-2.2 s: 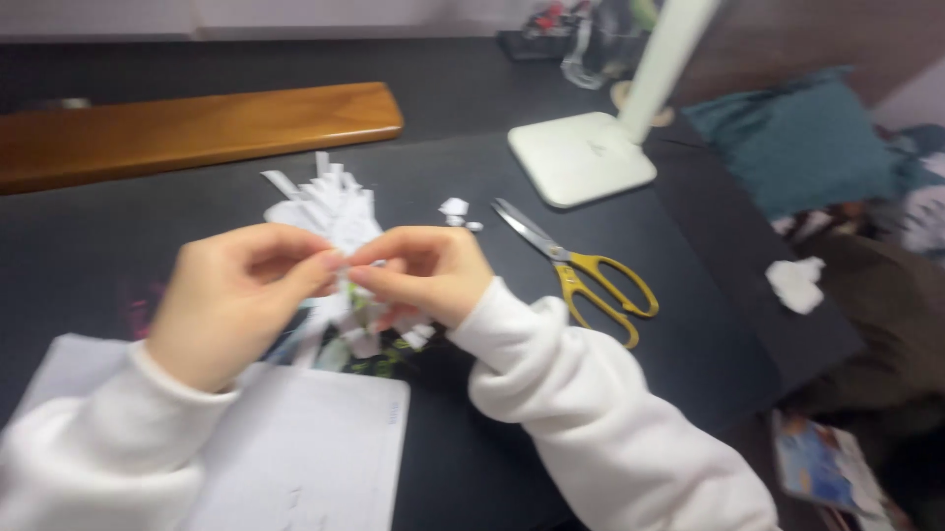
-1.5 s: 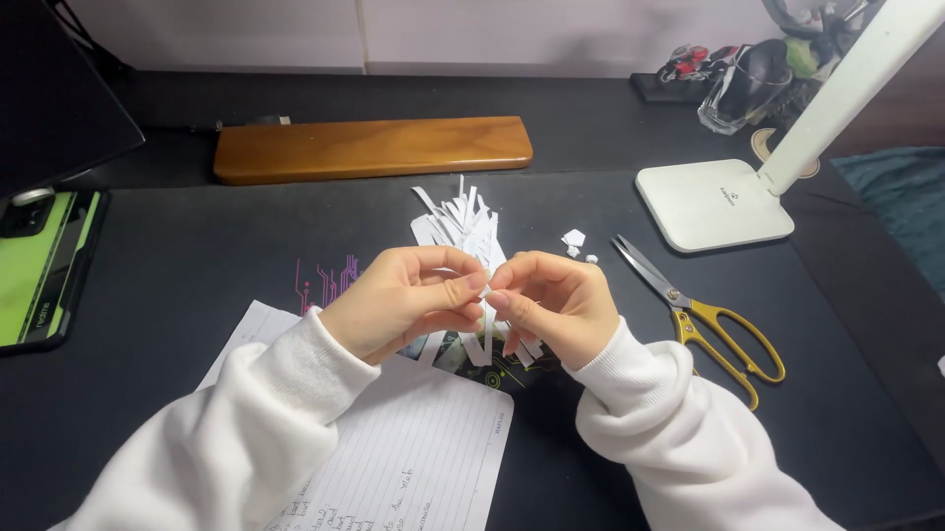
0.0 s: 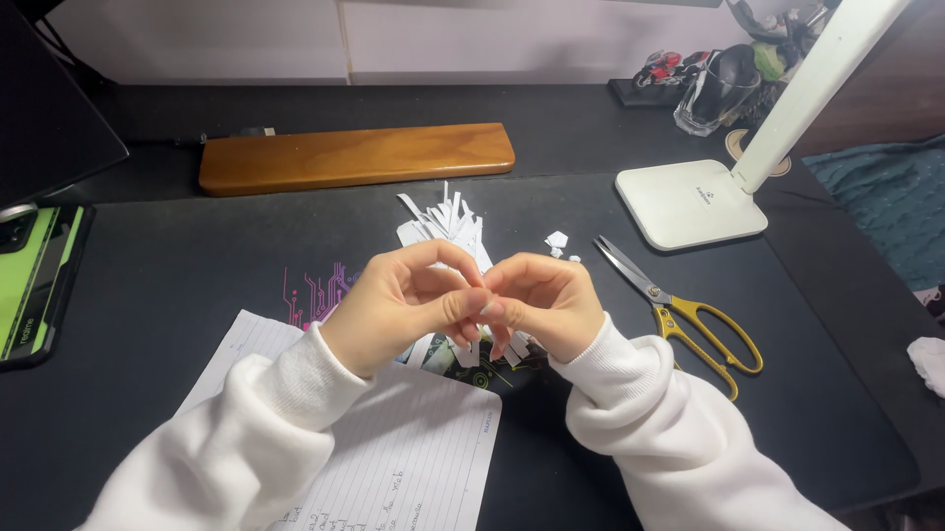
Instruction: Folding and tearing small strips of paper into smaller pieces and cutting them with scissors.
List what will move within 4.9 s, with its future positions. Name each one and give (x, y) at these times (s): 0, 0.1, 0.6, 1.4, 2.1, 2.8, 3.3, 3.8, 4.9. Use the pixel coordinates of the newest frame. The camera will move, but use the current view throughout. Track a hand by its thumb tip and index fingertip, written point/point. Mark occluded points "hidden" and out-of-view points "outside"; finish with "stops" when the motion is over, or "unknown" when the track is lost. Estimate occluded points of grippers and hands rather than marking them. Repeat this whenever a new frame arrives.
small folded white paper star: (486, 295) (483, 295) (475, 286) (480, 284) (477, 298) (476, 289) (478, 299) (477, 283) (472, 278)
left hand: (487, 297)/(488, 287) (485, 297)/(477, 277) (470, 275)/(473, 274) (476, 277)/(479, 271) (478, 293)/(472, 292) (474, 283)/(477, 276) (477, 297)/(474, 285) (473, 281)/(475, 271) (469, 274)/(473, 264)
right hand: (480, 305)/(479, 295) (481, 302)/(481, 300) (483, 291)/(478, 287) (483, 286)/(476, 286) (477, 310)/(480, 309) (479, 297)/(481, 287) (475, 305)/(475, 299) (479, 291)/(476, 289) (475, 286)/(469, 279)

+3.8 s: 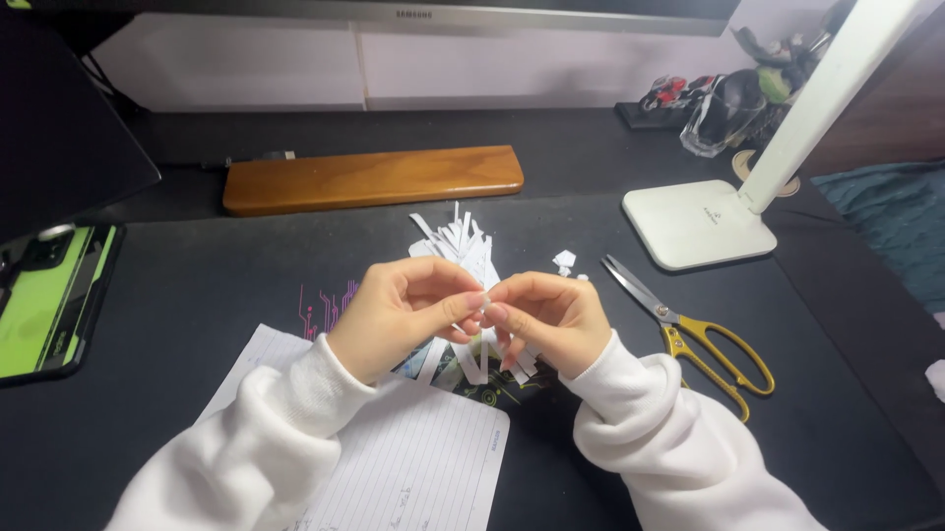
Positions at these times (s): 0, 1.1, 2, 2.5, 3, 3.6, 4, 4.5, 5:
small folded white paper star: (486, 301) (482, 296) (484, 304) (484, 318) (484, 302) (487, 299) (484, 295) (487, 293) (479, 282)
left hand: (482, 299)/(484, 289) (478, 292)/(482, 282) (492, 312)/(482, 296) (485, 317)/(486, 311) (484, 308)/(483, 294) (481, 303)/(486, 285) (479, 301)/(484, 282) (483, 307)/(482, 292) (478, 284)/(479, 270)
right hand: (488, 309)/(485, 307) (484, 304)/(478, 297) (484, 311)/(481, 309) (483, 324)/(482, 318) (487, 312)/(485, 309) (492, 302)/(488, 302) (497, 300)/(495, 299) (500, 289)/(493, 286) (492, 289)/(488, 293)

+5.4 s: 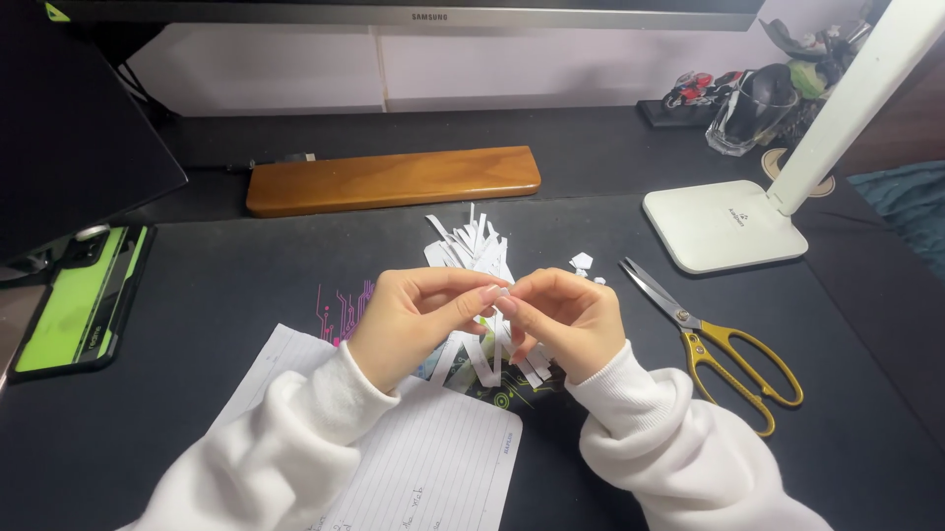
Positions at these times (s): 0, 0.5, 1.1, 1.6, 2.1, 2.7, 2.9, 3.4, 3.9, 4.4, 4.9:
small folded white paper star: (501, 292) (504, 308) (492, 313) (505, 299) (503, 299) (502, 308) (501, 311) (502, 314) (499, 334) stops
left hand: (500, 294)/(507, 280) (510, 325)/(513, 296) (509, 331)/(500, 313) (504, 311)/(507, 291) (497, 308)/(502, 289) (498, 323)/(510, 292) (503, 326)/(513, 296) (500, 328)/(509, 298) (495, 356)/(507, 323) (501, 356)/(513, 323) (506, 353)/(513, 320)
right hand: (497, 303)/(503, 301) (508, 313)/(509, 313) (500, 311)/(493, 307) (509, 290)/(505, 295) (510, 293)/(506, 301) (507, 298)/(503, 309) (505, 301)/(501, 310) (504, 308)/(501, 318) (506, 340)/(506, 339) (503, 338)/(501, 335) (510, 332)/(510, 334)

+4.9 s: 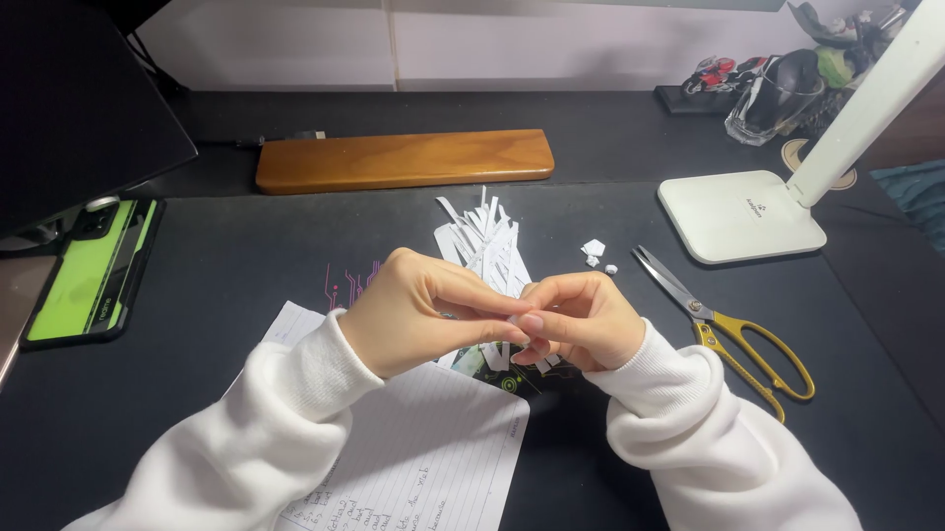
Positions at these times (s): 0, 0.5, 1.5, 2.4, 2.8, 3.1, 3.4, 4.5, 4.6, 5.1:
small folded white paper star: (515, 319) (515, 319) (512, 312) (513, 321) (515, 317) (512, 311) (519, 286) stops
left hand: (517, 339)/(526, 306) (521, 340)/(524, 305) (519, 331)/(519, 299) (514, 331)/(520, 309) (518, 334)/(520, 302) (517, 323)/(523, 293) (519, 287)/(522, 272) (514, 302)/(511, 273) (515, 302)/(511, 274) (516, 302)/(512, 283)
right hand: (520, 319)/(520, 321) (520, 323)/(519, 323) (521, 317)/(515, 316) (513, 327)/(517, 322) (524, 318)/(519, 327) (517, 311)/(514, 313) (524, 293)/(526, 283) (529, 288)/(531, 288) stops

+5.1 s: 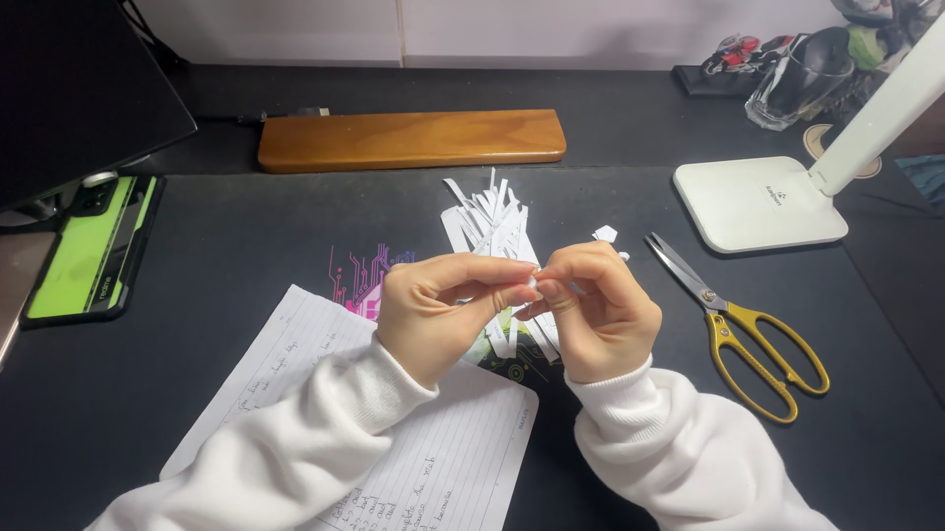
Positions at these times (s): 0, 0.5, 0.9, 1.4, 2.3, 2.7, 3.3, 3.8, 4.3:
small folded white paper star: (533, 280) (538, 272) (536, 276) (533, 274) (532, 279) (527, 271) (533, 282) (530, 258) (532, 260)
left hand: (529, 289)/(526, 269) (541, 284)/(533, 262) (538, 298)/(529, 268) (533, 289)/(521, 242) (533, 294)/(523, 271) (540, 288)/(520, 253) (544, 294)/(529, 267) (530, 277)/(518, 252) (525, 284)/(526, 250)
right hand: (545, 272)/(541, 278) (551, 268)/(546, 269) (550, 269)/(546, 266) (545, 278)/(546, 272) (547, 269)/(532, 283) (547, 262)/(533, 272) (542, 275)/(538, 281) (552, 255)/(541, 252) (534, 258)/(541, 257)

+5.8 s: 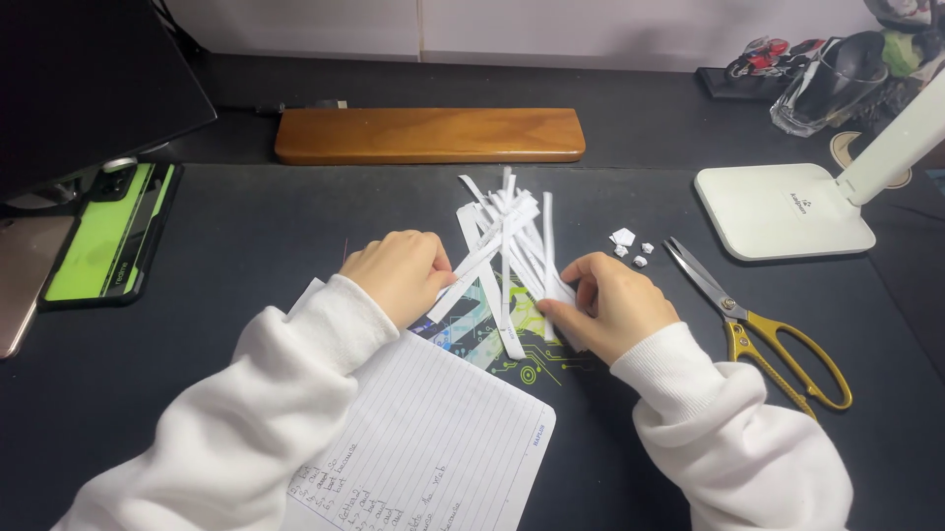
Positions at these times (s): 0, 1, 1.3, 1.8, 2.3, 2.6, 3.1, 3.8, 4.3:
long white paper strip: (480, 263) (505, 273) (504, 272) (509, 237) (485, 226) (489, 222) (502, 267) (488, 308) (512, 214)
left hand: (440, 273)/(437, 274) (517, 273)/(518, 279) (500, 282)/(502, 281) (511, 252)/(512, 249) (494, 210)/(492, 215) (485, 221)/(484, 223) (498, 244)/(503, 257) (515, 264)/(521, 281) (494, 243)/(503, 250)
right hand: (548, 309)/(569, 284) (530, 307)/(539, 309) (564, 295)/(585, 333) (503, 323)/(512, 319) (508, 296)/(516, 301) (544, 304)/(542, 288) (601, 247)/(587, 236) (518, 292)/(516, 264) (558, 266)/(555, 268)

